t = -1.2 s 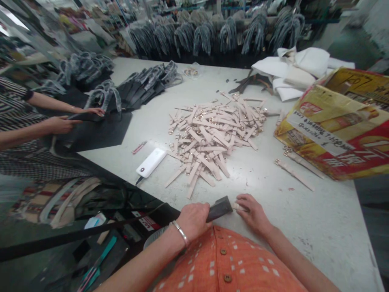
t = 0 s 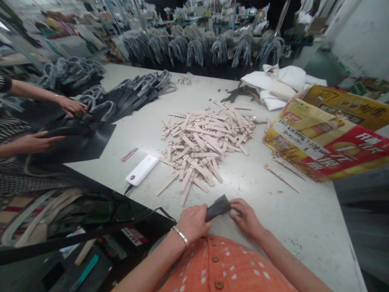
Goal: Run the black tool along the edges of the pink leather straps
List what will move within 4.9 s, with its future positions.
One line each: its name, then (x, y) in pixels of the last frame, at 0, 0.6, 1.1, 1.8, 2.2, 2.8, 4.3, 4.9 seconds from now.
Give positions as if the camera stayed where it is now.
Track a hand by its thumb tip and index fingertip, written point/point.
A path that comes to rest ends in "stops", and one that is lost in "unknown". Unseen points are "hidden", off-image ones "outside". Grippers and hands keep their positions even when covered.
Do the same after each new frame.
black flat nozzle tool: (217, 208) (218, 208) (195, 214) (196, 218) (208, 217) (220, 208) (211, 203) (211, 220)
pink leather strap with buckle: (235, 213) (236, 209) (284, 178) (290, 179) stops
pink leather strap with buckle: hidden hidden hidden (233, 193) (240, 206) (237, 207) (233, 207) (234, 212)
left hand: (210, 220)/(206, 216) (210, 221)/(207, 216) (187, 231)/(185, 226) (189, 237)/(186, 232) (199, 233)/(196, 230) (213, 220)/(209, 215) (204, 217)/(201, 213) (204, 234)/(200, 229)
right hand: (233, 215)/(228, 209) (234, 212)/(230, 207) (275, 177)/(276, 169) (242, 198)/(239, 198) (252, 215)/(245, 205) (233, 209)/(231, 205) (234, 209)/(232, 206) (236, 213)/(233, 213)

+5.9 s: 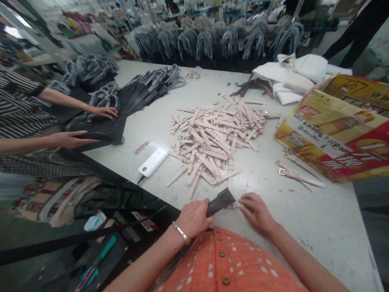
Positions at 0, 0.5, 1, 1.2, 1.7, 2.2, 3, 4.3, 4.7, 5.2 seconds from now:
black flat nozzle tool: (219, 202) (225, 211) (232, 204) (227, 206) (230, 198) (226, 205) (220, 203) (206, 205) (206, 206) (214, 212)
pink leather strap with buckle: (241, 206) (243, 206) (246, 201) (244, 202) (246, 200) (245, 202) (244, 202) (295, 169) hidden hidden
pink leather strap with buckle: (229, 175) (229, 175) (229, 175) (229, 175) (229, 175) (229, 175) (229, 175) (229, 175) (223, 181) (238, 206)
left hand: (213, 217)/(209, 211) (219, 226)/(215, 216) (225, 217)/(222, 209) (221, 219)/(219, 212) (222, 209)/(217, 204) (219, 217)/(215, 210) (213, 215)/(209, 211) (201, 219)/(197, 217) (200, 222)/(196, 219) (206, 225)/(203, 221)
right hand: (242, 208)/(238, 203) (245, 208)/(238, 202) (247, 205)/(241, 199) (247, 205)/(241, 199) (247, 205)/(241, 199) (247, 205)/(241, 200) (244, 206)/(241, 199) (274, 168)/(274, 162) (226, 181)/(224, 175) (239, 209)/(236, 205)

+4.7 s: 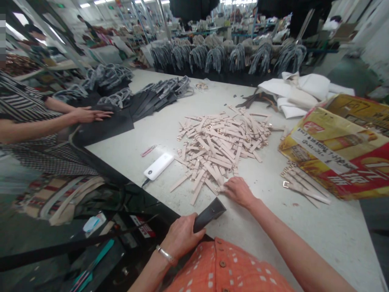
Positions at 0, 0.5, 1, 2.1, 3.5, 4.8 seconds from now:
black flat nozzle tool: (209, 214) (217, 220) (213, 216) (222, 219) (223, 221) (225, 215)
pink leather strap with buckle: (227, 189) (241, 216) (239, 220) (240, 217) (241, 220) (245, 217)
left hand: (203, 230)/(199, 226) (209, 234)/(206, 230) (205, 230)/(202, 227) (214, 231)/(211, 224) (213, 234)/(212, 225) (216, 226)/(212, 219)
right hand: (230, 190)/(228, 183) (242, 219)/(239, 216) (240, 222)/(239, 220) (239, 219)/(235, 212) (241, 215)/(241, 220) (246, 221)/(242, 208)

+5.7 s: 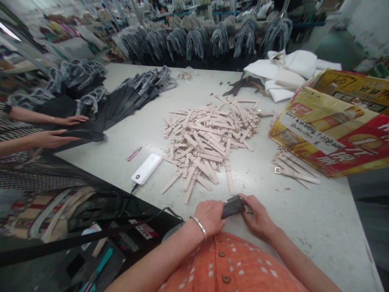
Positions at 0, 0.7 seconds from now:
black flat nozzle tool: (232, 208) (223, 210)
left hand: (223, 219)/(219, 213) (216, 224)/(211, 219)

